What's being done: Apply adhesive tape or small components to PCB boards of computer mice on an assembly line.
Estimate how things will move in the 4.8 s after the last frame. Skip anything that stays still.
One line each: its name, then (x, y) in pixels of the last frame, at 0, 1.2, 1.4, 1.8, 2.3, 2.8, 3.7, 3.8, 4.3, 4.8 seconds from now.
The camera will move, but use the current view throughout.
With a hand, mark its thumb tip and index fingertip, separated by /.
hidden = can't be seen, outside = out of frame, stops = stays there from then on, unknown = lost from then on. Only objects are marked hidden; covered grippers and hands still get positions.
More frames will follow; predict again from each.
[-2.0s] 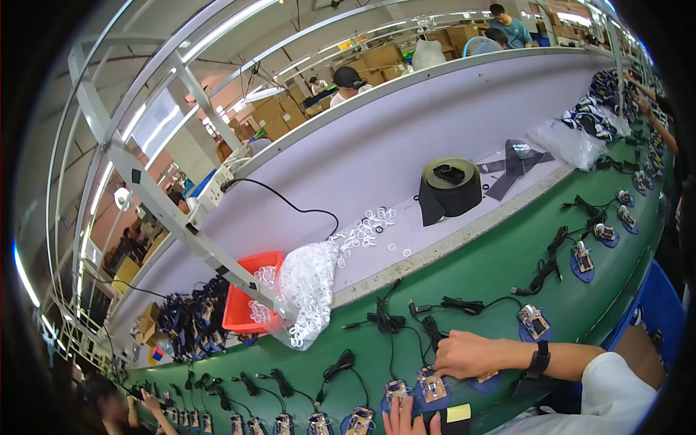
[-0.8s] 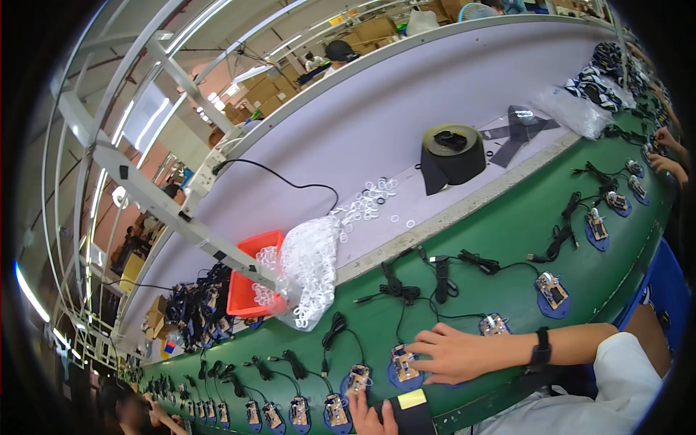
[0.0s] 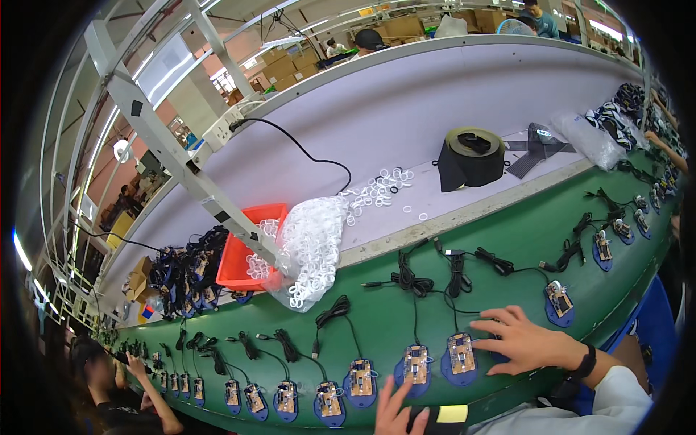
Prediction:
black adhesive tape sheet with yellow backing: (442, 421) (451, 403) (459, 404) (454, 408) (460, 398) (515, 398) (518, 393) (520, 393) (524, 396) (503, 392)
blue wired mouse base with PCB: (461, 357) (461, 357) (461, 357) (461, 357) (461, 357) (461, 357) (461, 357) (461, 357) (461, 357) (503, 327)
blue wired mouse base with PCB: (414, 368) (469, 346) stops
small black tape piece: hidden hidden hidden hidden (490, 391) (501, 336) (502, 334) (503, 333) (507, 334) hidden
left hand: (419, 407)/(412, 401) (430, 398)/(434, 390) (439, 391)/(441, 386) (438, 391)/(437, 394) (444, 380)/(439, 392) (509, 383)/(498, 375) (513, 377)/(500, 370) (516, 377)/(502, 369) (520, 379)/(507, 364) (493, 383)/(480, 371)
right hand: (486, 375)/(470, 350) (517, 313)/(508, 287) (473, 394)/(463, 375) (467, 394)/(460, 384) (488, 400)/(490, 398) (502, 337)/(500, 332) (505, 338)/(504, 330) (508, 337)/(507, 314) (507, 333)/(513, 293) (505, 343)/(497, 317)

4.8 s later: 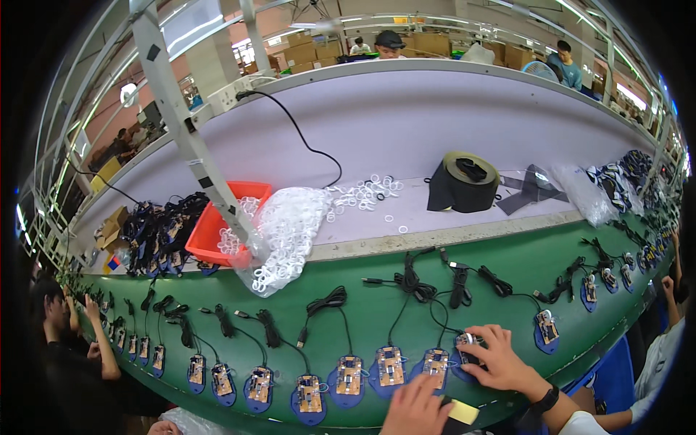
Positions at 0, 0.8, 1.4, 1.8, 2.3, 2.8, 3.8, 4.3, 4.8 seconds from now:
black adhesive tape sheet with yellow backing: (458, 418) (421, 418) (391, 416) (425, 421) (451, 432) (453, 433) (430, 431) (468, 418) (480, 422)
blue wired mouse base with PCB: (469, 353) (502, 328) stops
left hand: (449, 407)/(438, 393) (345, 413)/(334, 411) (369, 409)/(360, 408) (412, 410)/(403, 402) (442, 419)/(433, 408) (444, 419)/(434, 411) (425, 412)/(417, 414) (446, 415)/(430, 424) (473, 414)/(460, 406)
right hand: (466, 370)/(464, 342) (397, 208)/(398, 200) (449, 333)/(441, 323) (457, 367)/(458, 351) (459, 365)/(461, 353) (455, 362)/(452, 347) (437, 411)/(434, 400) (475, 391)/(479, 381) (476, 368)/(471, 362)

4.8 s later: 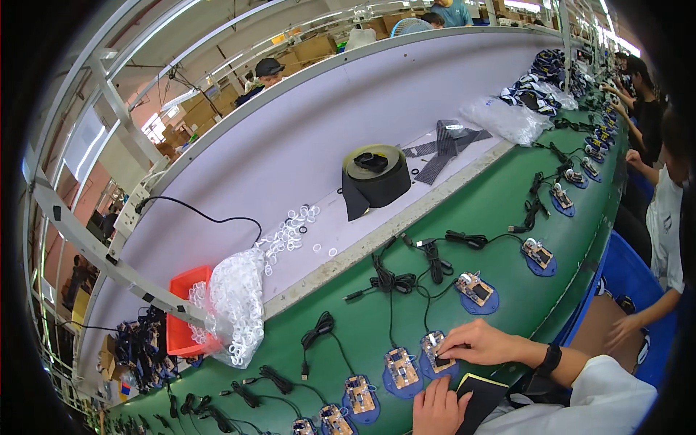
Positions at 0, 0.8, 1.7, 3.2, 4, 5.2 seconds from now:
black adhesive tape sheet with yellow backing: (478, 400) (481, 398) (483, 399) hidden (447, 401) (447, 410)
blue wired mouse base with PCB: (438, 353) (438, 353) (444, 346) (491, 307) stops
blue wired mouse base with PCB: (401, 371) (401, 371) (401, 371) (401, 371) (401, 371) (423, 369)
left hand: (467, 396)/(451, 393) (468, 391)/(451, 389) (472, 388)/(453, 394) (347, 426)/(336, 426) (442, 408)/(426, 404) (436, 412)/(422, 409)
right hand: (445, 357)/(439, 353) (451, 361)/(443, 355) (449, 349)/(443, 319) (367, 316)/(357, 304) (358, 305)/(344, 304) (422, 365)/(404, 346)

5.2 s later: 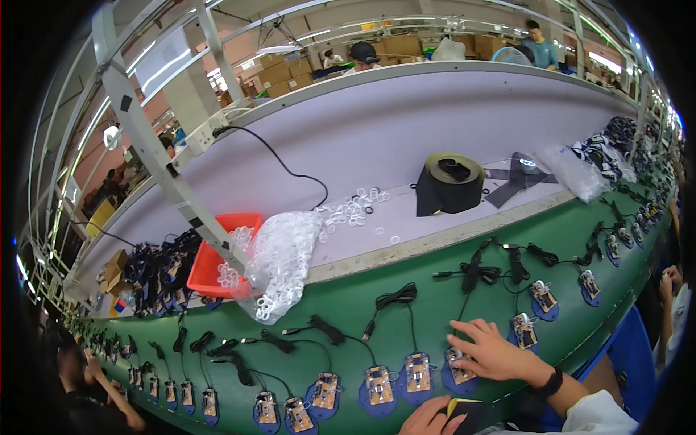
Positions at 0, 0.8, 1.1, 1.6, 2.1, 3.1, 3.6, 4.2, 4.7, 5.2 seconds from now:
black adhesive tape sheet with yellow backing: (468, 415) (413, 423) (416, 420) (413, 414) (486, 417) (490, 415) (494, 413) (498, 416) (486, 412) hidden
blue wired mouse base with PCB: (461, 369) (480, 351) (480, 351) (480, 351) (480, 351) (480, 351) (480, 351) (480, 351) (495, 348) (506, 344)
small black tape piece: hidden hidden hidden (443, 404) (479, 364) (482, 364) (481, 362) (488, 358) (494, 354) hidden
left hand: (457, 415)/(445, 408) (400, 410)/(393, 406) (400, 406)/(397, 405) (400, 394)/(396, 394) (485, 409)/(478, 393) (487, 405)/(478, 388) (491, 402)/(477, 385) (495, 405)/(481, 387) (479, 409)/(468, 394) (411, 404)/(399, 386)
right hand: (459, 366)/(450, 343) (442, 407)/(438, 388) (446, 401)/(445, 389) (451, 403)/(452, 399) (482, 362)/(476, 358) (484, 365)/(479, 361) (488, 369)/(483, 361) (484, 358)/(490, 317) (493, 366)/(487, 339) (411, 249)/(402, 238)

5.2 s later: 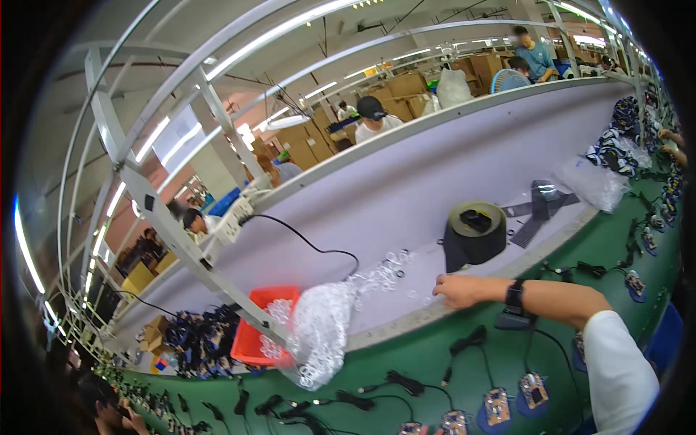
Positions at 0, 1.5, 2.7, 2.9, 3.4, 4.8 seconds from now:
blue wired mouse base with PCB: (496, 409) (510, 401) (507, 397) (507, 397) hidden (537, 399)
blue wired mouse base with PCB: (411, 431) (411, 431) outside outside hidden (466, 427)
left hand: outside outside/(507, 431) outside outside outside outside
right hand: (444, 307)/(434, 297) (509, 397)/(506, 384) outside outside outside/(418, 434) (526, 427)/(520, 393)

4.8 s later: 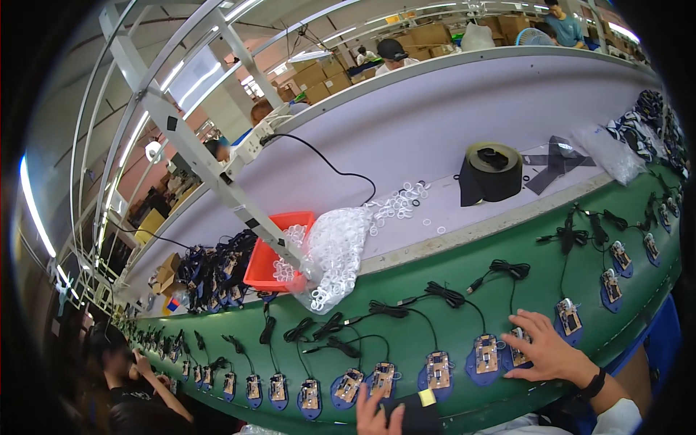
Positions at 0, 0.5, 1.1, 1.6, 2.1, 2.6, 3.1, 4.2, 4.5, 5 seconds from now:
black adhesive tape sheet with yellow backing: (418, 413) (387, 401) hidden hidden (488, 392) (481, 398) (500, 402) (466, 408) (467, 402) (540, 407)
blue wired mouse base with PCB: (520, 348) (522, 346) (524, 343) (524, 343) (524, 343) (524, 343) (535, 337) stops
blue wired mouse base with PCB: (382, 382) (409, 374) stops
blue wired mouse base with PCB: (348, 387) (348, 383) hidden hidden (369, 380) stops
small black tape piece: hidden hidden hidden hidden hidden hidden hidden hidden (498, 404) (535, 345)
left hand: (397, 406)/(387, 393) (366, 397)/(361, 384) (321, 394)/(314, 383) (471, 392)/(469, 379) (478, 380)/(467, 372) (474, 390)/(468, 379) (492, 389)/(490, 374) (448, 391)/(446, 388) (453, 381)/(448, 391) (535, 394)/(528, 382)
right hand: (507, 378)/(505, 340) (487, 383)/(475, 355) (448, 235)/(439, 228) (423, 206)/(423, 200) (369, 60)/(372, 62) (551, 358)/(546, 349) (543, 347)/(540, 340) (485, 392)/(483, 380) (499, 399)/(500, 395) (539, 342)/(535, 338)

